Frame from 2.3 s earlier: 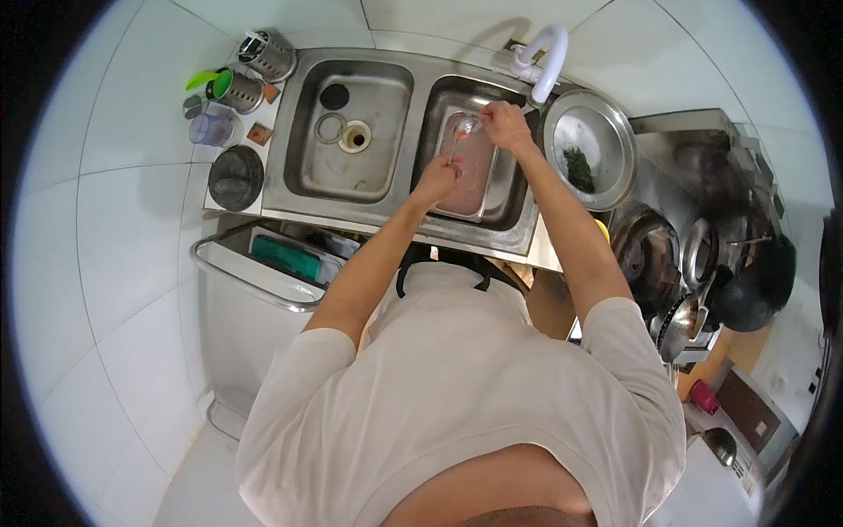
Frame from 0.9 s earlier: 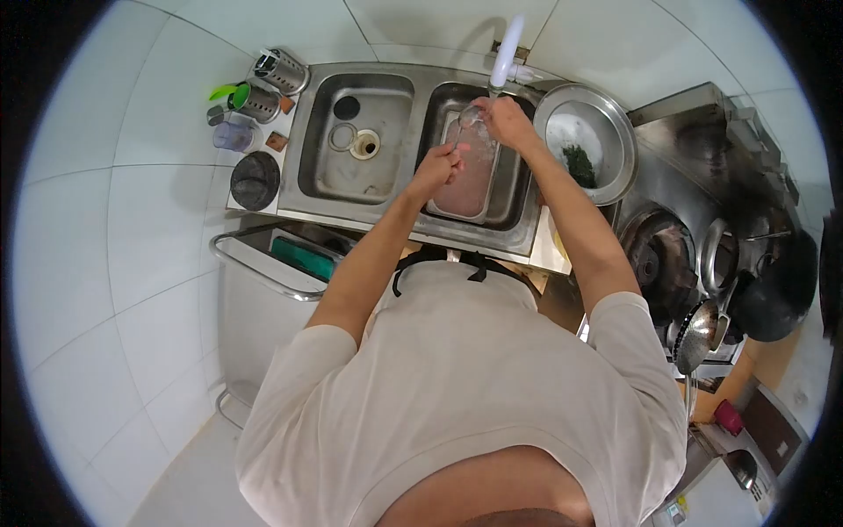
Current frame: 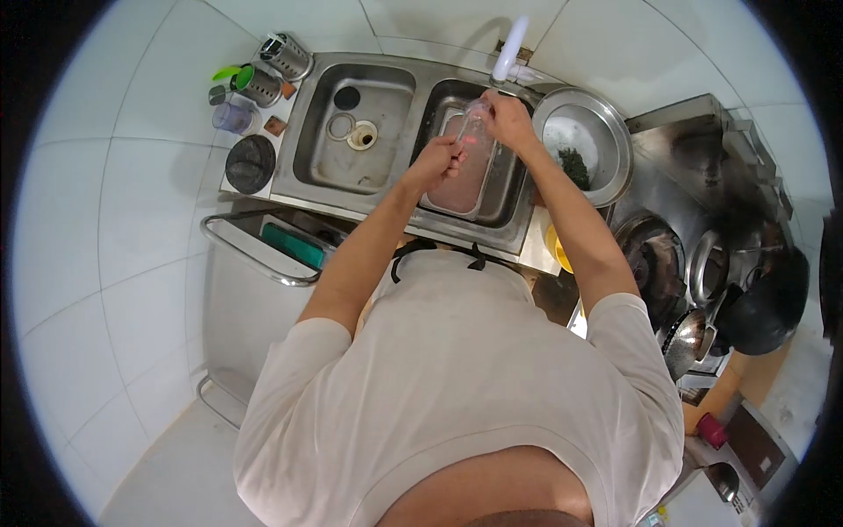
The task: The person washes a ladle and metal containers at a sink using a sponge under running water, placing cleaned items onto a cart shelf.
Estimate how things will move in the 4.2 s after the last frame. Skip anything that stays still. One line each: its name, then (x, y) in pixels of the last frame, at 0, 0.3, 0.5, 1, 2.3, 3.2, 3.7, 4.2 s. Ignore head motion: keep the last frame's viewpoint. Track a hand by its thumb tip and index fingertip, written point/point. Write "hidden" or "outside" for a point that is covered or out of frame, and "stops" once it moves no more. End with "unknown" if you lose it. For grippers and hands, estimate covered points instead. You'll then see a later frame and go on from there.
small metal spoon: (464, 126) (455, 130) (455, 132) (469, 117) (474, 137) (460, 132) (491, 123) (473, 136)
dark green scouring pad: (574, 167) (574, 167) (574, 167) (574, 167) (574, 167) (574, 167) (572, 167) (554, 149)
left hand: (462, 145)/(474, 143) (455, 149)/(464, 147) (456, 148)/(464, 144) (465, 139)/(475, 131) (479, 107)/(481, 126) (465, 122)/(473, 130) (498, 126)/(505, 114) (469, 141)/(469, 138)
right hand: (483, 109)/(484, 100) (486, 105)/(478, 92) (467, 120)/(462, 114) (466, 113)/(476, 96) (489, 98)/(488, 108) (477, 109)/(476, 102) (563, 152)/(573, 140) (559, 139)/(561, 135)

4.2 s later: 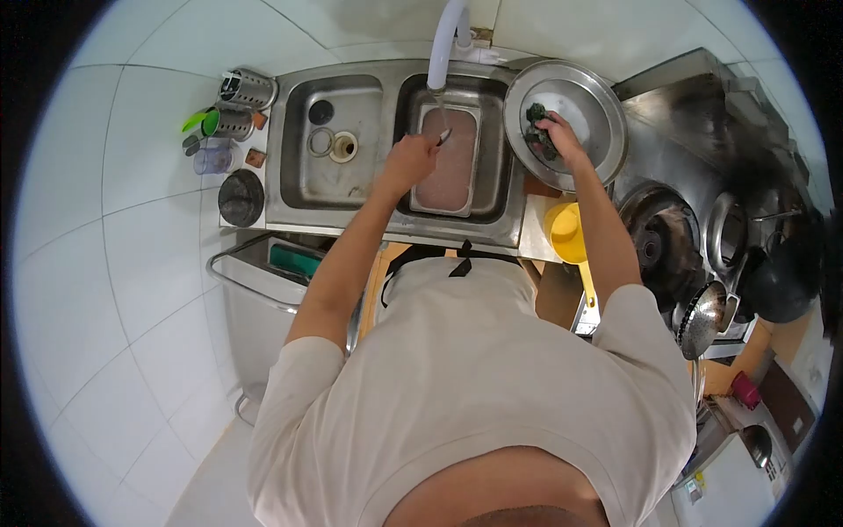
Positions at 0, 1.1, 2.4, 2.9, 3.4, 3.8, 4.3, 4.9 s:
small metal spoon: (439, 141) (458, 142) (438, 115) (469, 101) (453, 109) (438, 109) (472, 103) (445, 135)
dark green scouring pad: (539, 130) (481, 116) (502, 146) (514, 145) stops
left hand: (435, 148)/(435, 143) (450, 158)/(453, 159) (423, 123)/(429, 115) (468, 101)/(468, 93) (448, 109)/(449, 102) (425, 117)/(448, 102) (470, 104)/(478, 101) (444, 119)/(455, 108)
right hand: (540, 121)/(543, 114) (463, 119)/(475, 116) (487, 156)/(502, 145) (495, 156)/(510, 146) (492, 159)/(508, 146) (500, 158)/(515, 146) (496, 159)/(508, 145) (494, 164)/(510, 147)

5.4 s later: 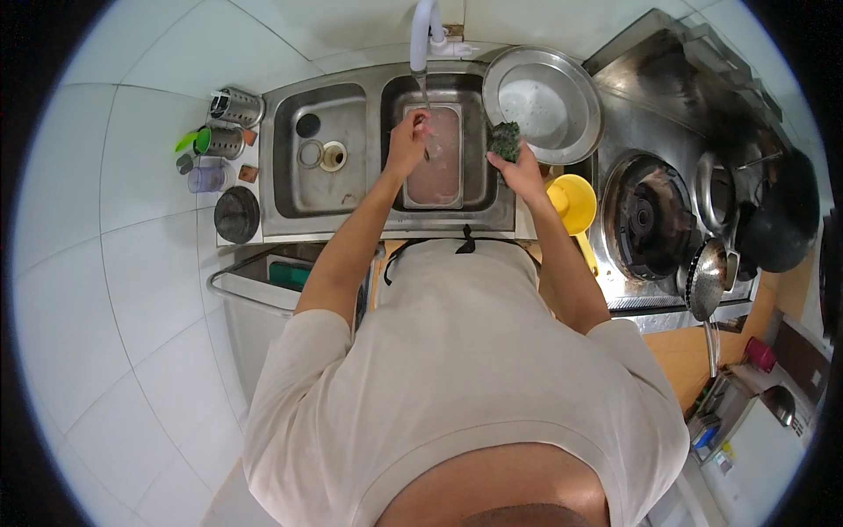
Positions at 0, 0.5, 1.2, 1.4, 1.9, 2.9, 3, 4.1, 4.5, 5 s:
small metal spoon: (424, 140) (402, 162) (376, 159) (404, 151) hidden hidden hidden (358, 363) (347, 348) hidden
dark green scouring pad: (504, 141) (484, 161) (499, 193) (509, 208) (528, 199) (522, 194) (521, 196) (419, 278) (391, 259) (411, 255)
left hand: (423, 127)/(427, 116) (405, 165)/(404, 155) (385, 155)/(384, 143) (401, 160)/(399, 138) (427, 199)/(428, 189) (443, 188)/(454, 170) (445, 190)/(453, 173) (347, 357)/(341, 360) (342, 348)/(333, 343) (310, 349)/(303, 347)
right hand: (490, 154)/(501, 140) (474, 179)/(481, 162) (477, 223)/(486, 206) (486, 241)/(496, 225) (512, 222)/(521, 205) (510, 219)/(516, 200) (508, 219)/(514, 202) (406, 301)/(406, 293) (388, 282)/(386, 274) (405, 278)/(402, 271)

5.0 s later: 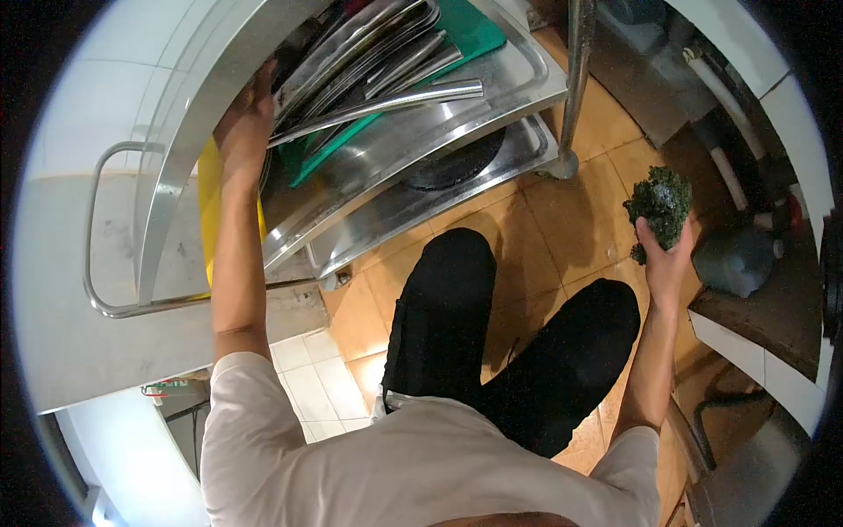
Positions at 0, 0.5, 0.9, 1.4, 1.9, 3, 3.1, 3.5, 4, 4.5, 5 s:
dark green scouring pad: (660, 206) (652, 225) (676, 224) (738, 233) hidden hidden hidden hidden hidden hidden hidden
left hand: (268, 78)/(268, 63) (249, 63)/(234, 51) (254, 52)/(243, 47) (292, 96)/(289, 103) unknown
right hand: (641, 217)/(654, 200) (637, 235)/(648, 219) (660, 235)/(671, 219) (735, 243)/(748, 227) unknown

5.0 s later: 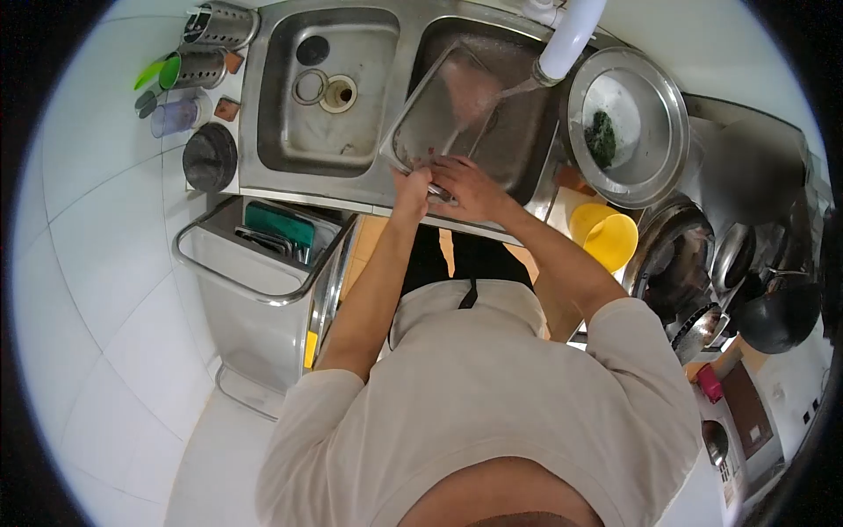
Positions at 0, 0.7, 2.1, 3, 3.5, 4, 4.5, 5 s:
rectangular steel pan: (448, 116) (416, 149) (439, 173) (411, 127) (406, 117) (412, 117) (413, 121) (418, 125)
left hand: (430, 170)/(412, 148) (379, 220)/(376, 191) (367, 247)/(379, 223) (372, 210)/(357, 168) (379, 193)/(361, 157) (378, 200)/(356, 162) (384, 206)/(360, 166) (385, 207)/(357, 166)
right hand: (441, 197)/(432, 172) (483, 75)/(476, 50) (479, 85)/(475, 63) (491, 61)/(508, 22) (457, 60)/(451, 35) (466, 112)/(458, 69) (470, 86)/(465, 55) (473, 79)/(466, 65)

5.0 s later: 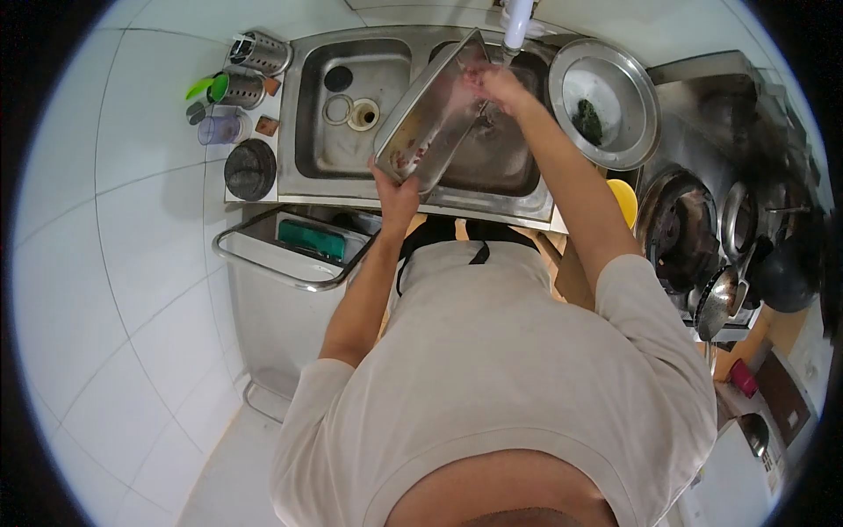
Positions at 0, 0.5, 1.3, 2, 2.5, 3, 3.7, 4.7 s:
rectangular steel pan: (433, 113) (442, 113) (437, 115) (422, 115) (459, 115) (521, 108) (542, 115) (544, 116)
left hand: (413, 176)/(389, 146) (420, 174)/(398, 144) (412, 187)/(381, 157) (392, 182)/(378, 160) (397, 149)/(397, 131) (473, 119)/(422, 85) (499, 128)/(498, 111) (514, 116)/(501, 95)
right hand: (471, 82)/(465, 73) (460, 83)/(467, 57) (472, 67)/(488, 60) (489, 78)/(504, 70) (536, 113)/(543, 99) (576, 159)/(592, 137) (577, 174)/(604, 153) (569, 174)/(600, 158)

